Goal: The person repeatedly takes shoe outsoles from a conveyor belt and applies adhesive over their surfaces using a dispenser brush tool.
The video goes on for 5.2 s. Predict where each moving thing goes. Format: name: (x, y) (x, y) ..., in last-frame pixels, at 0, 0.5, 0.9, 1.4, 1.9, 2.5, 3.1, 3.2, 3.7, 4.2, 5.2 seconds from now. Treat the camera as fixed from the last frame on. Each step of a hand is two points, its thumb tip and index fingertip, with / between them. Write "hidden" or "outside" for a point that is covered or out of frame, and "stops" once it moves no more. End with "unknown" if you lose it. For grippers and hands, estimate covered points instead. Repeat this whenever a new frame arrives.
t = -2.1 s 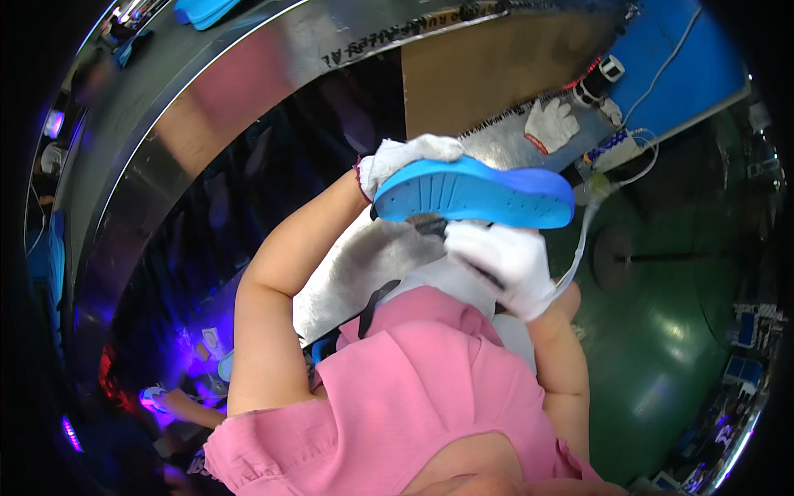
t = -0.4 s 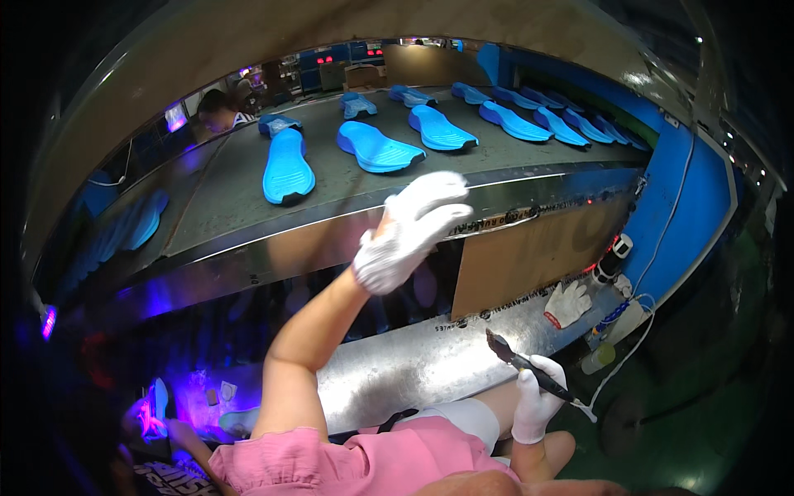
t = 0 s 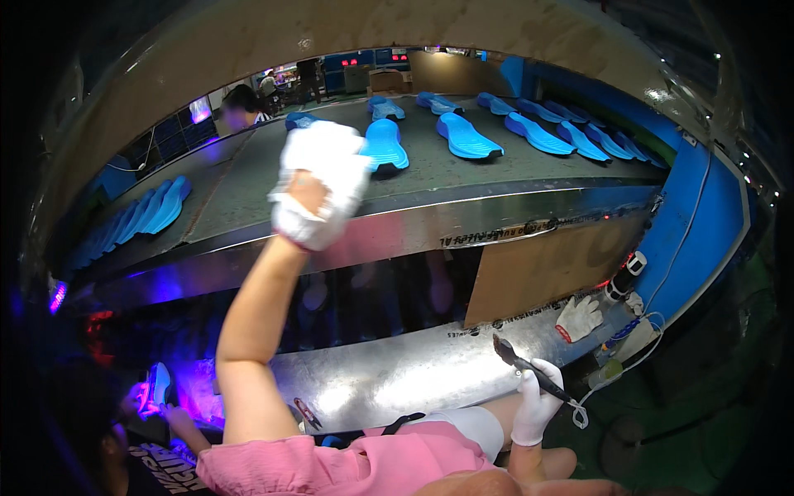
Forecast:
black dispenser brush with hose: (533, 372) (507, 368) (522, 369) (563, 389) (522, 379) (505, 380) (490, 380) (491, 379) (517, 366) (513, 363) (516, 384)
blue shoe outsole: (166, 206) (178, 203) (185, 200) (431, 298) (489, 357) (480, 364) (488, 358) (489, 357) (481, 357) (506, 348) (513, 346)
blue shoe outsole: (385, 145) (442, 144) stops
left hand: (361, 170)/(360, 154) (163, 220)/(158, 220) (184, 217)/(176, 210) (414, 405)/(426, 394) (466, 406)/(464, 399) (455, 415)/(456, 409) (463, 408)/(464, 400) (465, 406)/(465, 399) (442, 344)/(464, 354) (476, 350)/(508, 363) (479, 331)/(513, 344)
right hand: (526, 374)/(534, 363) (500, 370)/(507, 358) (520, 369)/(522, 361) (561, 387)/(566, 378) (519, 379)/(525, 373) unknown

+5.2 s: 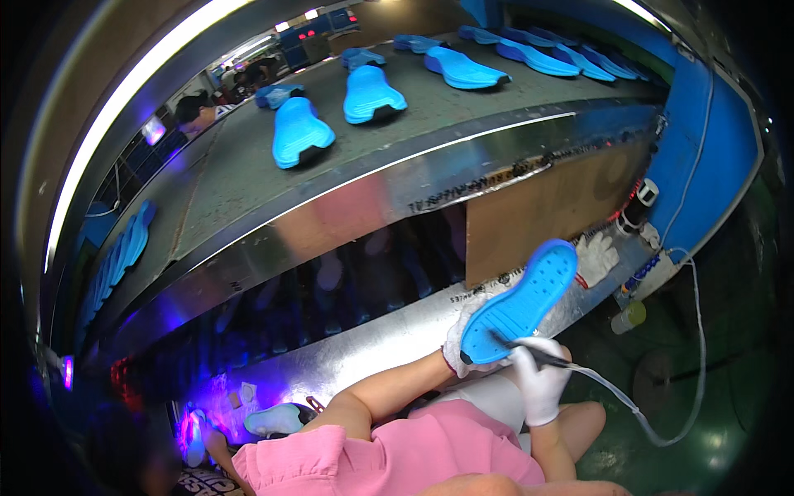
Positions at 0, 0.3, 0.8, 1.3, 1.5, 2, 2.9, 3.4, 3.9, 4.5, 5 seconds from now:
black dispenser brush with hose: (530, 351) (528, 350) (516, 354) (524, 370) (499, 371) (520, 379) (543, 364) (525, 353) (512, 351) (523, 334) (586, 332)
blue shoe outsole: (521, 304) (530, 319) (527, 309) (522, 325) (515, 317) (510, 318) (246, 82) (249, 108) stops
blue shoe outsole: (139, 232) (139, 232) (139, 232) (139, 232) (139, 232) (139, 232) (139, 232) (148, 211) (138, 194) (257, 78) (335, 55)
left hand: (480, 293)/(521, 302) (494, 294)/(524, 309) (493, 293)/(513, 305) (494, 342)/(520, 313) (490, 285)/(503, 297) (493, 278)/(503, 291) (192, 136)/(247, 99) (146, 227)/(138, 216) (135, 192)/(131, 189) (262, 68)/(249, 67) (322, 121)/(324, 114)
right hand: (517, 354)/(522, 344) (505, 365)/(510, 353) (497, 360)/(501, 346) (505, 365)/(510, 351) (501, 372)/(504, 357) (523, 380)/(527, 364) (543, 374)/(555, 357) (517, 360)/(526, 343) (506, 356)/(513, 340) (518, 338)/(524, 326) (589, 335)/(590, 325)

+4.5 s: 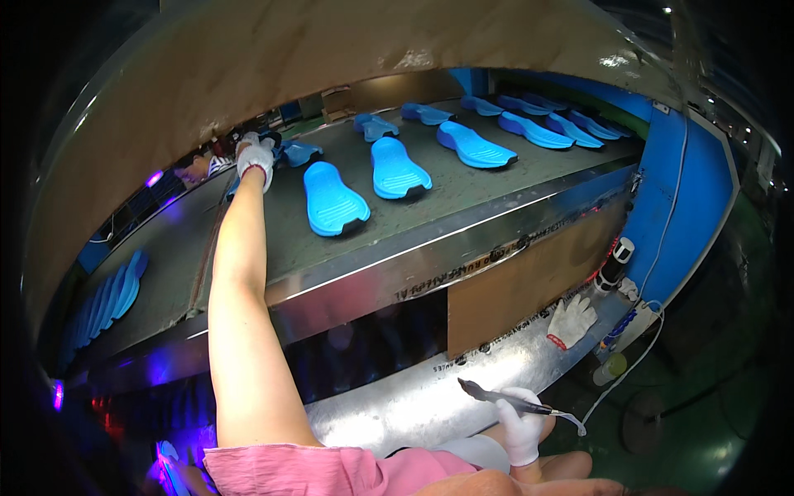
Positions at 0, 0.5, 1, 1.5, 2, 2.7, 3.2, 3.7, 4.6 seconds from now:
black dispenser brush with hose: (502, 399) (563, 394) (531, 382) (493, 409) (506, 411) (534, 396) (477, 428) (477, 435) (486, 428)
blue shoe outsole: (266, 144) (340, 166) (486, 376) (504, 372) (504, 363) (510, 374) (510, 360) (514, 371) (521, 392)
left hand: (271, 136)/(259, 132) (332, 223)/(334, 216) (478, 419)/(476, 407) (468, 377)/(500, 382) (470, 368)/(507, 374) (452, 379)/(509, 386) (458, 365)/(511, 374) (463, 354)/(514, 371) (491, 348)/(514, 371)
right hand: (498, 403)/(504, 392) (565, 396)/(566, 387) (536, 380)/(533, 381) (486, 403)/(494, 400) (502, 408)/(509, 404) (518, 393)/(528, 387) (482, 426)/(488, 419) (486, 439)/(485, 431) (476, 440)/(477, 427)

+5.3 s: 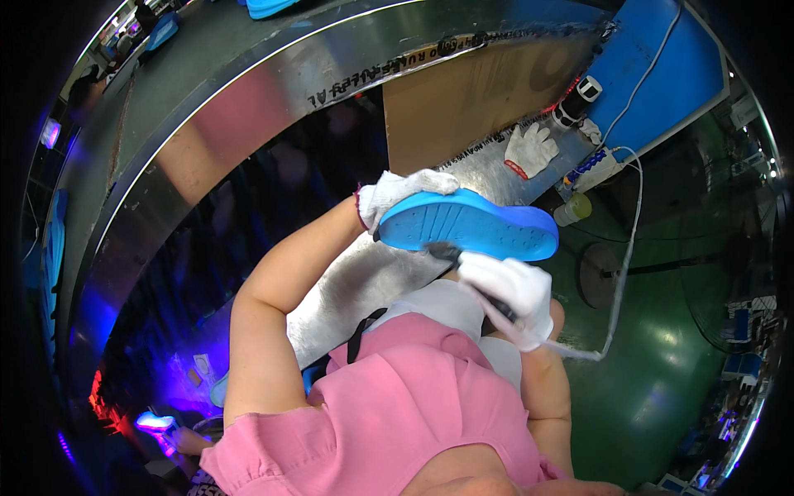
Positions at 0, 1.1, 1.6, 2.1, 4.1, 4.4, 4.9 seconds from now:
black dispenser brush with hose: (474, 280) (513, 252) (506, 246) (473, 247) (491, 228) (480, 234) (485, 244)
blue shoe outsole: (468, 226) (200, 40) stops
blue shoe outsole: hidden hidden hidden (62, 215) (460, 208) (454, 203) (442, 178)
left hand: (451, 184)/(457, 200) (245, 43)/(340, 20) (282, 12)/outside (69, 257)/(66, 251) (416, 217)/(458, 221) (408, 212)/(466, 216) (393, 191)/(458, 196)
right hand: (472, 286)/(468, 271) (499, 262)/(512, 246) (501, 253)/(510, 237) (466, 256)/(476, 234) (467, 247)/(472, 240) (474, 239)/(483, 229) (440, 272)/(449, 263)

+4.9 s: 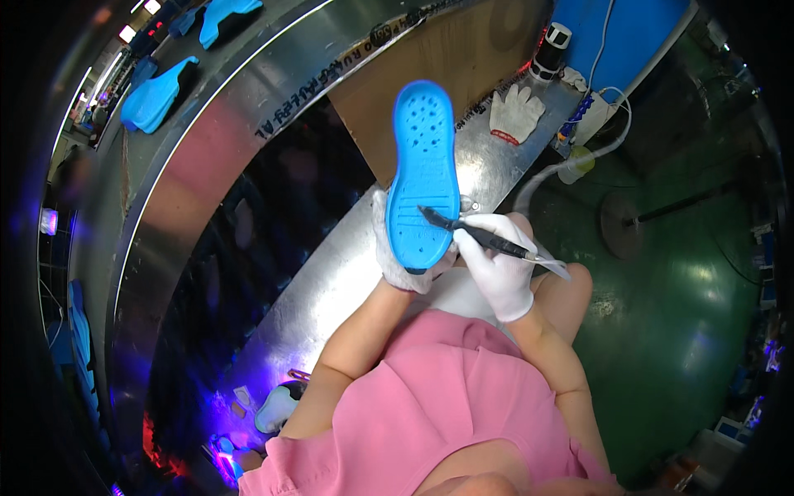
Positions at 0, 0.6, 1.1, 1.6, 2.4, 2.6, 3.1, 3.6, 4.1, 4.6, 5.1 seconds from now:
black dispenser brush with hose: (478, 234) (434, 282) (456, 283) (491, 279) (500, 279) (507, 255) (492, 253) (459, 249) (510, 223) (458, 197) (456, 218)
blue shoe outsole: (155, 97) (155, 97) (155, 97) (155, 97) (155, 97) (155, 97) (178, 69) stops
blue shoe outsole: (422, 176) (464, 218) (453, 211) (440, 202) (393, 192) (159, 134) (106, 134) stops
blue shoe outsole: hidden hidden hidden hidden (74, 309) (74, 309) (74, 309) (79, 292) (148, 255) (430, 209) (447, 214)
left hand: (374, 201)/(444, 190) (417, 185)/(451, 199) (419, 173)/(445, 188) (400, 156)/(437, 182) (297, 191)/(386, 186) (103, 193)/(171, 120) (296, 35)/(262, 41) (75, 314)/(69, 313) (220, 310)/(207, 300) (408, 223)/(425, 216) (405, 220)/(450, 210)
right hand: (437, 274)/(443, 263) (435, 293)/(430, 280) (469, 283)/(455, 271) (494, 271)/(477, 258) (479, 300)/(484, 269) (504, 284)/(513, 244) (482, 269)/(490, 240) (453, 262)/(456, 242) (511, 226)/(510, 216) (450, 196)/(456, 202) (451, 226)/(456, 220)

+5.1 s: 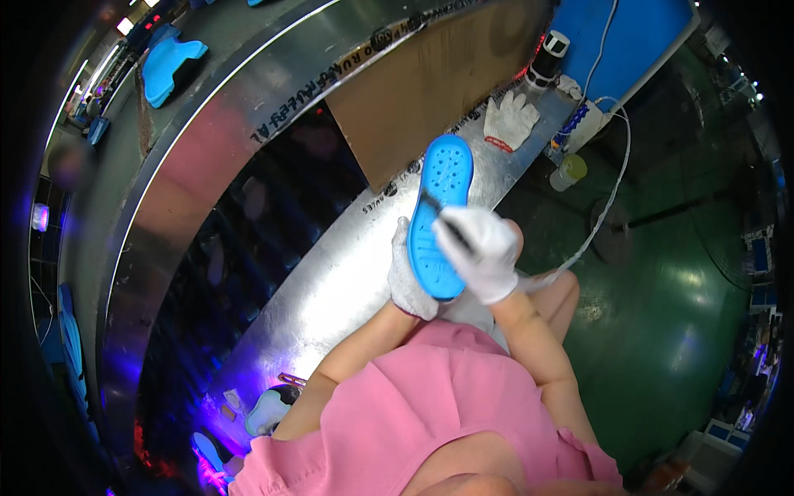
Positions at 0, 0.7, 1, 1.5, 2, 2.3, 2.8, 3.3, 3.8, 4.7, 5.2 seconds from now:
black dispenser brush with hose: (449, 224) (417, 289) (447, 273) (427, 308) (447, 309) (458, 305) (467, 314) (500, 269) (486, 360) (541, 226) (495, 218)
blue shoe outsole: (439, 217) (411, 196) (430, 199) (451, 235) (440, 231) (425, 226) (336, 226) (86, 198) (121, 153) (198, 62) (198, 62)
blue shoe outsole: hidden hidden hidden hidden hidden hidden (71, 324) (71, 324) (71, 324) (53, 301) (420, 214)
left hand: (396, 222)/(442, 212) (361, 203)/(436, 187) (373, 178)/(443, 183) (427, 184)/(437, 195) (419, 190)/(438, 182) (404, 202)/(429, 175) (259, 199)/(342, 195) (330, 89)/(310, 49) (141, 190)/(104, 190) (69, 288)/(56, 286) (429, 272)/(419, 268)
right hand: (443, 232)/(449, 226) (429, 281)/(431, 272) (427, 285)/(432, 267) (436, 307)/(426, 297) (452, 309)/(443, 295) (464, 302)/(450, 292) (459, 323)/(460, 313) (483, 281)/(498, 255) (484, 371)/(490, 368) (550, 243)/(539, 207) (499, 214)/(498, 212)

